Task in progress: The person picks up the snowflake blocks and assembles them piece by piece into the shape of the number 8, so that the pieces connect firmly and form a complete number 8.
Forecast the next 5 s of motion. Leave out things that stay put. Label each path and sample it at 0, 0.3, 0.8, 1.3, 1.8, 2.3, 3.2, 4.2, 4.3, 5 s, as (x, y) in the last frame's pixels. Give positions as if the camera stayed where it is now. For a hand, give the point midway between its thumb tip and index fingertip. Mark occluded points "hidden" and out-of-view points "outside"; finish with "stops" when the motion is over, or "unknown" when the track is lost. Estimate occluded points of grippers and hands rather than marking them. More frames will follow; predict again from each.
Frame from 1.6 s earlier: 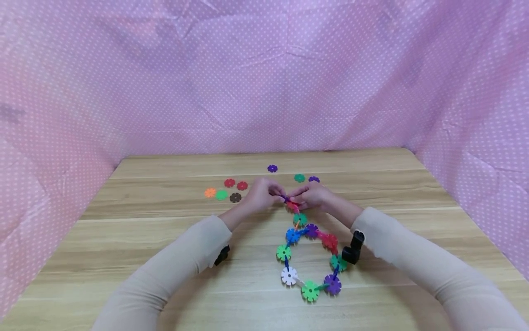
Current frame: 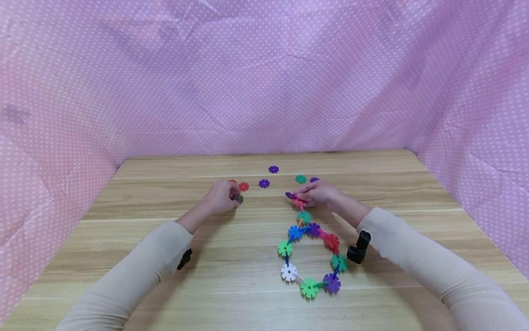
multicolored snowflake block assembly: (314, 230) (314, 231) (314, 233) (314, 233) (314, 232) (314, 232) (295, 235) (298, 238) stops
brown snowflake block: (237, 199) (238, 196) (267, 197) (278, 196) (280, 197) (280, 197) (283, 192) (287, 195) stops
left hand: (236, 201) (239, 200) (263, 199) (274, 195) (277, 194) (278, 196) (281, 190) (249, 186) (238, 188) (220, 196)

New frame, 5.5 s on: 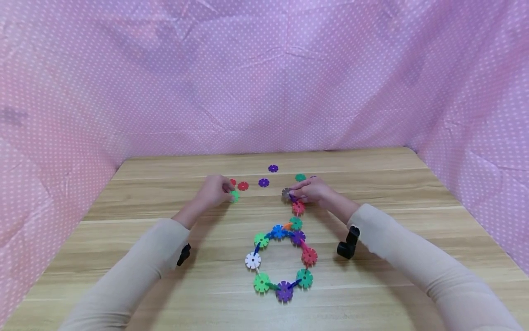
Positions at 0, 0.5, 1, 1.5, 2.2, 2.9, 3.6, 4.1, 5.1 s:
light green snowflake block: (235, 196) (268, 194) (279, 192) stops
orange snowflake block: (211, 193) (211, 193) (211, 193) (211, 193) (211, 192) (212, 192) (249, 195) (271, 195) (273, 191)
left hand: (231, 197) (264, 194) (276, 192) (278, 192) (217, 186) (208, 195) (244, 194) (266, 193) (270, 188)

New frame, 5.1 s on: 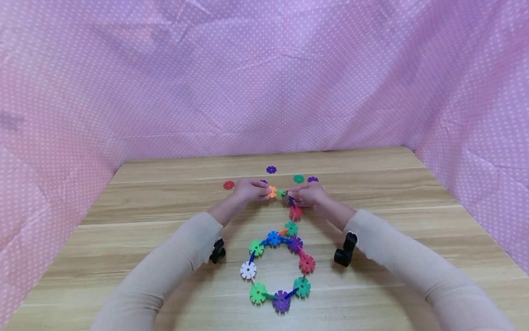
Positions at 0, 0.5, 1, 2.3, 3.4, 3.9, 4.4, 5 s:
multicolored snowflake block assembly: (295, 245) (277, 245) (281, 251) stops
brown snowflake block: (287, 198) (289, 200) (296, 203) stops
light green snowflake block: (280, 193) (284, 195) (288, 199) stops
orange snowflake block: (271, 192) (275, 189) (280, 194) stops
red snowflake block: (229, 185) (229, 185) (229, 185) (229, 185) (231, 182) (235, 188) (259, 192) (274, 191)
left hand: (268, 190) (272, 188) (275, 193) (229, 186) (230, 185) (232, 186) (256, 190) (270, 191)

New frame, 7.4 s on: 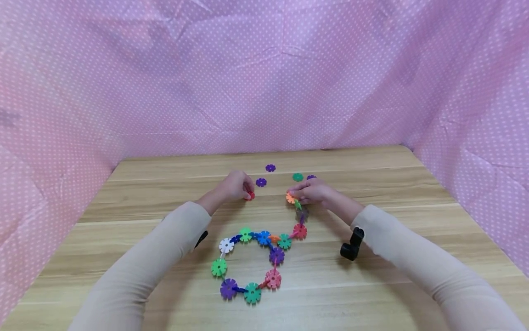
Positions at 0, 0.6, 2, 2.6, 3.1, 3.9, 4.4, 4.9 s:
red snowflake block: (250, 196) (250, 196) (280, 196) (284, 195) stops
pinkish red snowflake block: (242, 186) (242, 186) (242, 186) (242, 186) (242, 186) (244, 187) (244, 187) (251, 192)
left hand: (250, 197) (249, 200) (279, 200) (284, 198) (280, 198) (261, 189) (238, 185) (247, 193)

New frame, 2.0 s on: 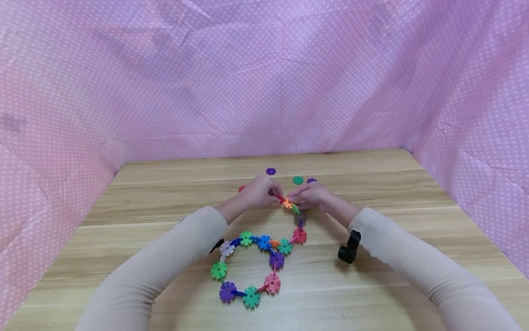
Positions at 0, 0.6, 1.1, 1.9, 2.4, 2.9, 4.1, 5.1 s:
pinkish red snowflake block: (241, 188) (241, 188) (241, 188) (243, 189) (245, 189) (251, 194) (277, 196) (277, 197)
left hand: (279, 202) (284, 200) (280, 200) (261, 191) (239, 187) (248, 195) (274, 195) (275, 197)

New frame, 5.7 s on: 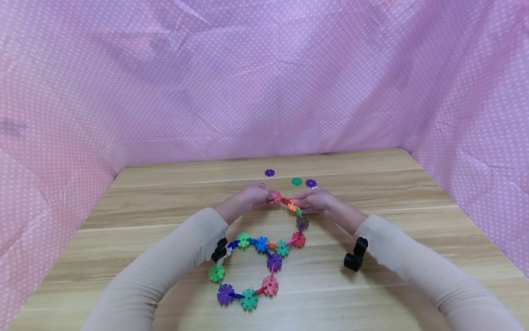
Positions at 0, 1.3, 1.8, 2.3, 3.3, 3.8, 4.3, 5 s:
multicolored snowflake block assembly: (274, 262) (274, 263) (274, 263) (254, 251) (242, 245) stops
brown snowflake block: (303, 223) (303, 223) (302, 224) (295, 225) (292, 233) (295, 236) stops
light green snowflake block: (298, 212) (299, 212) (299, 213) (295, 214) (294, 224) (298, 227) stops
orange snowflake block: (293, 206) (293, 205) (294, 206) (293, 205) (296, 216) (301, 218) stops
red snowflake block: (285, 200) (285, 200) (287, 201) (288, 199) (292, 207) (296, 209) stops
pinkish red snowflake block: (275, 198) (275, 198) (278, 199) (281, 195) (285, 201) (291, 203) stops
purple snowflake block: hidden hidden hidden hidden hidden (263, 186) (262, 189) (278, 199)
left hand: (274, 197) (273, 197) (276, 198) (278, 195) (271, 189) (258, 187) (259, 189) (275, 199)

